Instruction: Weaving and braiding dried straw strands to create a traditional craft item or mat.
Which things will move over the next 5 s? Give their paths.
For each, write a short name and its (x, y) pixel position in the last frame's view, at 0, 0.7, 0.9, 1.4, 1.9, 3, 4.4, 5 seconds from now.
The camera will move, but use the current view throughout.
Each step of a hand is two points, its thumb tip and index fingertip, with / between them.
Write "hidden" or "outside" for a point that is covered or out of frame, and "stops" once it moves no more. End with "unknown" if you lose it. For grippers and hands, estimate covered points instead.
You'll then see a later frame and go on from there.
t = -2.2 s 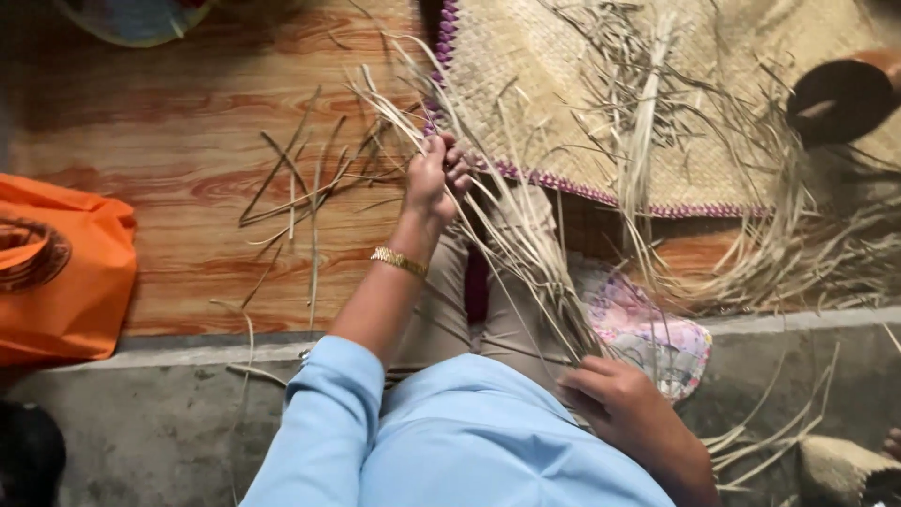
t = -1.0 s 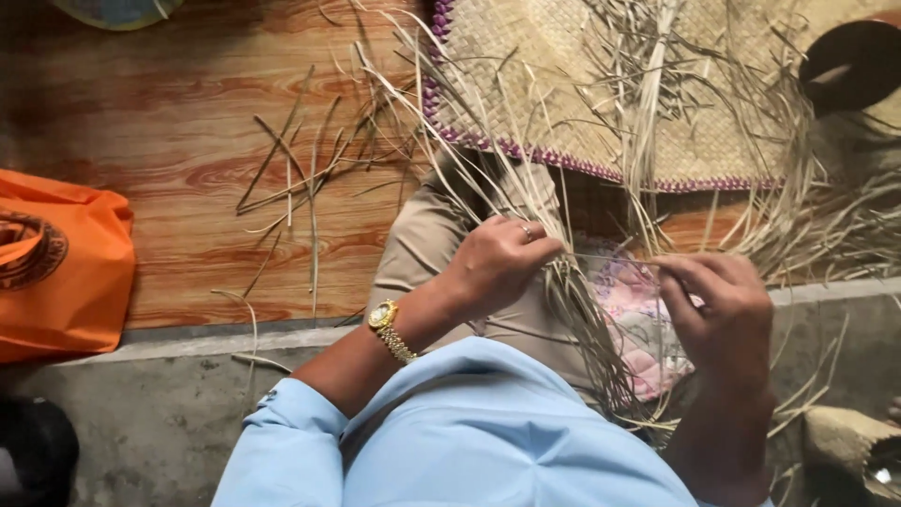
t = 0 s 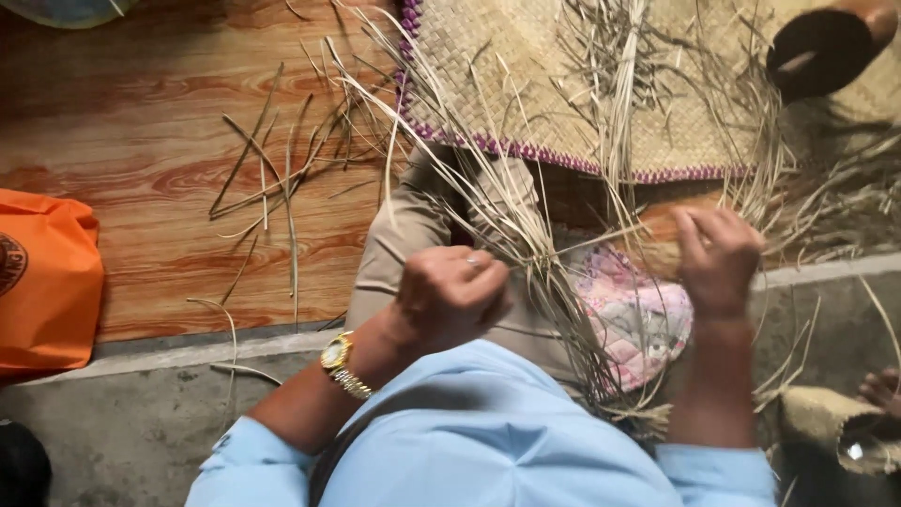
left hand: (506, 281)/(491, 293) (379, 212)/(374, 223) (425, 194)/(429, 202) (458, 258)/(464, 266) (516, 232)/(516, 239) (445, 214)/(438, 225) (540, 263)/(539, 261) (472, 228)/(469, 235)
right hand: (673, 213)/(671, 212) (600, 286)/(589, 288) (575, 288)/(568, 285) (690, 218)/(679, 218) (617, 235)/(606, 220) (740, 229)/(733, 225) (582, 245)/(575, 242) (572, 275)/(567, 264)

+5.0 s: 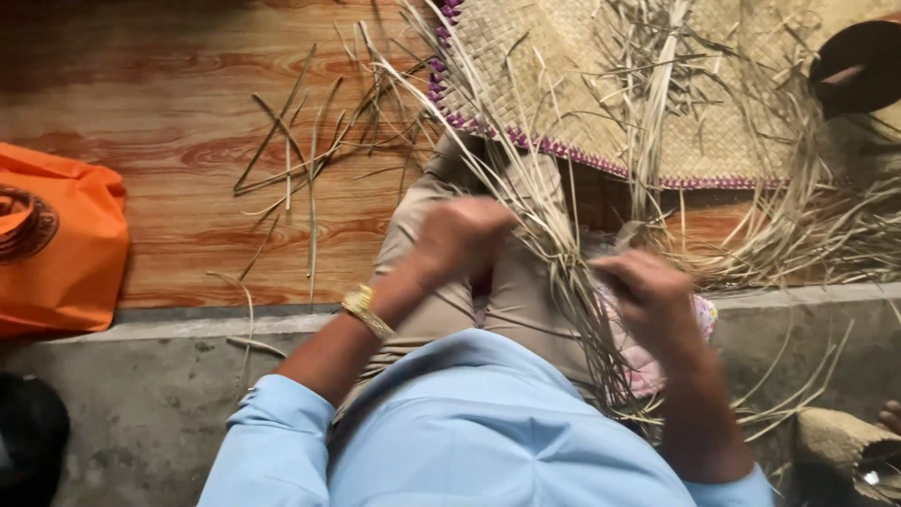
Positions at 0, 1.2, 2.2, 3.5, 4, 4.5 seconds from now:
left hand: (499, 225)/(495, 231) (434, 111)/(437, 110) (514, 188)/(530, 184) (563, 257)/(556, 256) (549, 260)/(555, 253) (560, 268)/(556, 258)
right hand: (597, 278)/(593, 267) (574, 316)/(581, 325) (611, 267)/(597, 259) (575, 256)/(579, 249) (564, 264)/(569, 254) (566, 261)/(570, 253)

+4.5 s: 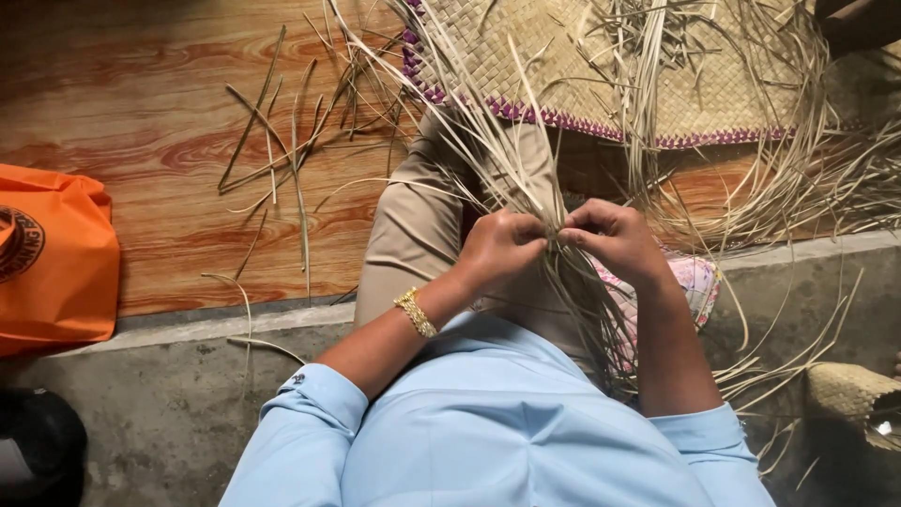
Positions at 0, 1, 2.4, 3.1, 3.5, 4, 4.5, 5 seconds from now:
left hand: (551, 243)/(547, 234) (539, 220)/(542, 215) (544, 234)/(537, 227) (545, 232)/(544, 221) (549, 233)/(547, 226) (548, 231)/(546, 224) (554, 237)/(542, 235) (557, 230)/(548, 230)
right hand: (557, 236)/(561, 228) (539, 254)/(543, 251) (579, 240)/(594, 218) (553, 235)/(558, 228) (562, 257)/(572, 238) (569, 245)/(577, 240) (579, 218)/(586, 209) (553, 276)/(560, 274)

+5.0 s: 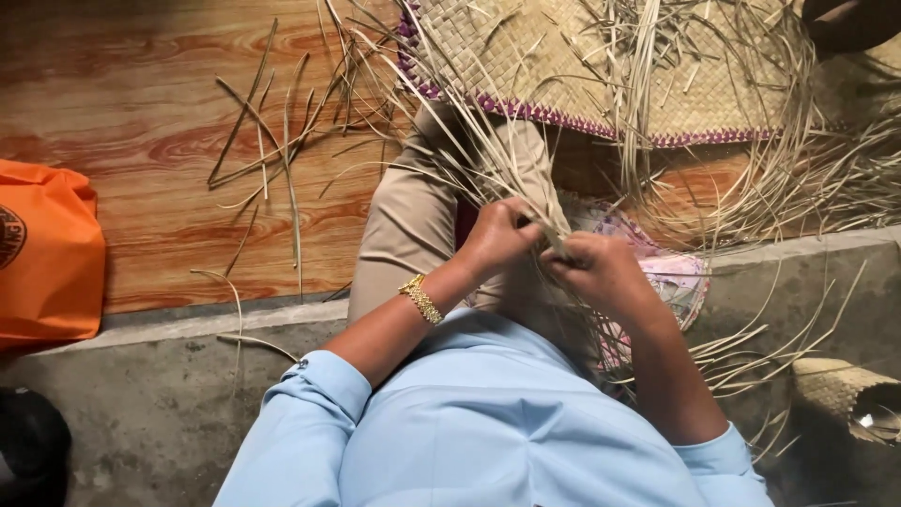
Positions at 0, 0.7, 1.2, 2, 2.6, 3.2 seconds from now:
bundle of dried straw strands: (549, 237) (549, 234) (528, 244) (547, 241) (544, 206) (563, 236)
left hand: (552, 226)/(543, 226) (543, 230)/(535, 231) (496, 140)/(491, 146) (578, 275)/(572, 248) (583, 257)/(575, 239) (621, 253)/(651, 233)

